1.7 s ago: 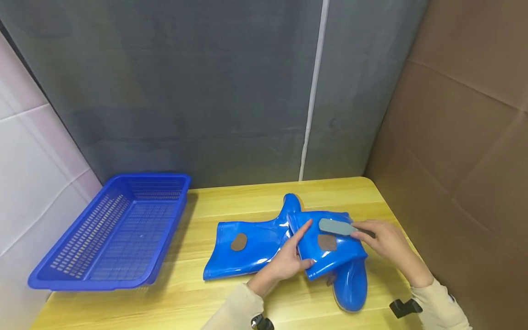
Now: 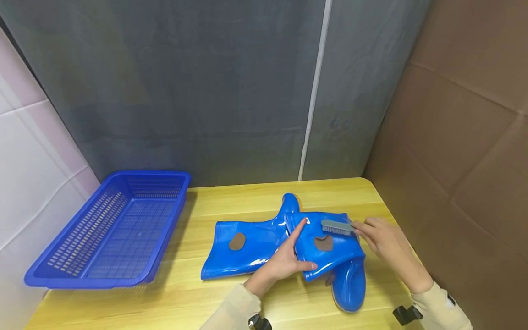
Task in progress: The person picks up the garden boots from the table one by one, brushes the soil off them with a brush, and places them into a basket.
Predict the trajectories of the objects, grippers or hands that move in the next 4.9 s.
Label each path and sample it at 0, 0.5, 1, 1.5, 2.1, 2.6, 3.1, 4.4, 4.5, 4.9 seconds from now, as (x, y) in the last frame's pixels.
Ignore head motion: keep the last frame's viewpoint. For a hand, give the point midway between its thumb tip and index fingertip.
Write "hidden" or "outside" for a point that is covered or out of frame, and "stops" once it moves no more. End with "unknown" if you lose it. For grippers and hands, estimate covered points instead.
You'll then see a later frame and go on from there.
gray-blue scrub brush: (341, 228) (334, 258) (339, 229) (334, 255) (336, 237) (334, 254) (339, 244) (335, 241) (338, 234) (331, 254)
right hand: (341, 230) (332, 256) (339, 231) (333, 254) (335, 239) (333, 254) (337, 246) (335, 242) (335, 240) (331, 253)

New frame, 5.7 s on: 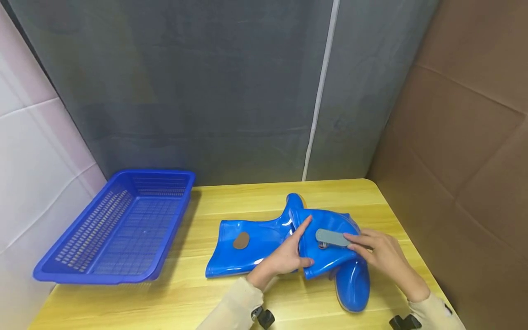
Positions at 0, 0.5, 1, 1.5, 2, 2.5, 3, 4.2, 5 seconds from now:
blue rubber boot: (340, 253) (339, 255) (340, 253) (339, 247) (339, 246) (339, 246) (341, 243) (347, 240) (365, 227)
gray-blue scrub brush: (337, 239) (340, 248) (341, 239) (334, 263) (333, 279) (336, 285) (340, 287) (345, 286) (382, 269)
left hand: (302, 237) (300, 236) (301, 235) (299, 234) (296, 233) (298, 233) (302, 219) (324, 199) (335, 208)
right hand: (336, 240) (339, 250) (339, 241) (332, 262) (331, 278) (333, 284) (337, 285) (342, 283) (380, 267)

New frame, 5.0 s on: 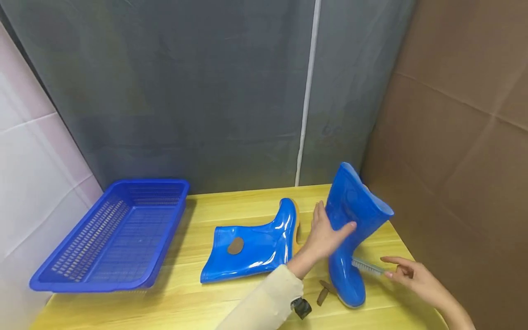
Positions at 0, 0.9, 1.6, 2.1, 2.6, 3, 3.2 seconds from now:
blue rubber boot: (353, 227) (357, 236) (359, 224) (352, 211) (345, 201) (333, 194) (314, 185)
gray-blue scrub brush: (372, 269) (373, 279) (375, 270) (375, 261) (373, 261) (369, 259) (367, 258)
left hand: (324, 210) (333, 242) (328, 231) (320, 222) (315, 209) (299, 199) (286, 197)
right hand: (370, 266) (370, 283) (372, 276) (373, 266) (370, 266) (366, 265) (363, 265)

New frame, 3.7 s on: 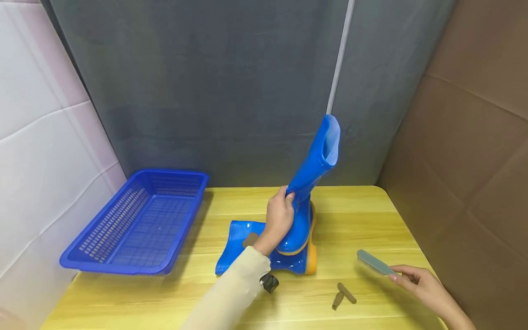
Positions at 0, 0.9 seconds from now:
blue rubber boot: (306, 185) (251, 175)
left hand: (282, 190) (229, 182)

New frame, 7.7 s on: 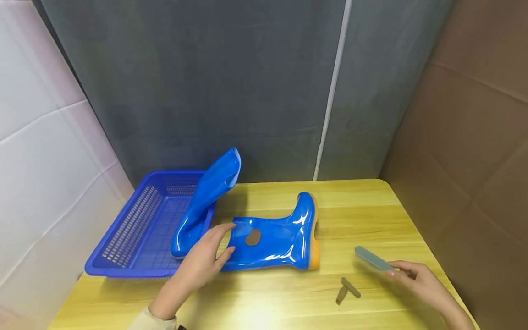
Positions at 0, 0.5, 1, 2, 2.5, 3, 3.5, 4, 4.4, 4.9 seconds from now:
blue rubber boot: (276, 241) (276, 241) (276, 241) (277, 241) (278, 238) (283, 240) (290, 240) (295, 236) (301, 234) (307, 234)
left hand: (223, 235) (238, 254) (234, 256) (224, 254) (225, 244) (230, 240) (240, 238) (247, 232) (257, 223) (276, 220)

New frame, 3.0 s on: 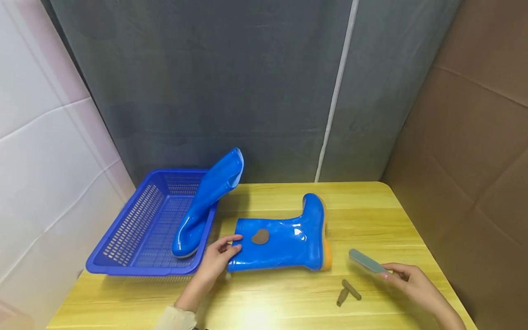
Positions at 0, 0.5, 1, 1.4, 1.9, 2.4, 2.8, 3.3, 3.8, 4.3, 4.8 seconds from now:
blue rubber boot: (285, 241) (291, 240) (297, 237) (303, 234) (310, 235) (315, 236) (316, 237) (317, 246) stops
gray-blue scrub brush: (371, 263) (371, 264) (373, 264) (373, 264) (376, 265) (366, 248) (345, 231) (342, 239) (340, 241) (336, 231) (322, 218)
left hand: (231, 240) (242, 238) (248, 232) (259, 223) (278, 220) (285, 228) (284, 229) (286, 241) stops
right hand: (367, 268) (368, 269) (369, 269) (369, 269) (372, 269) (363, 256) (342, 239) (338, 242) (337, 244) (334, 234) (323, 221)

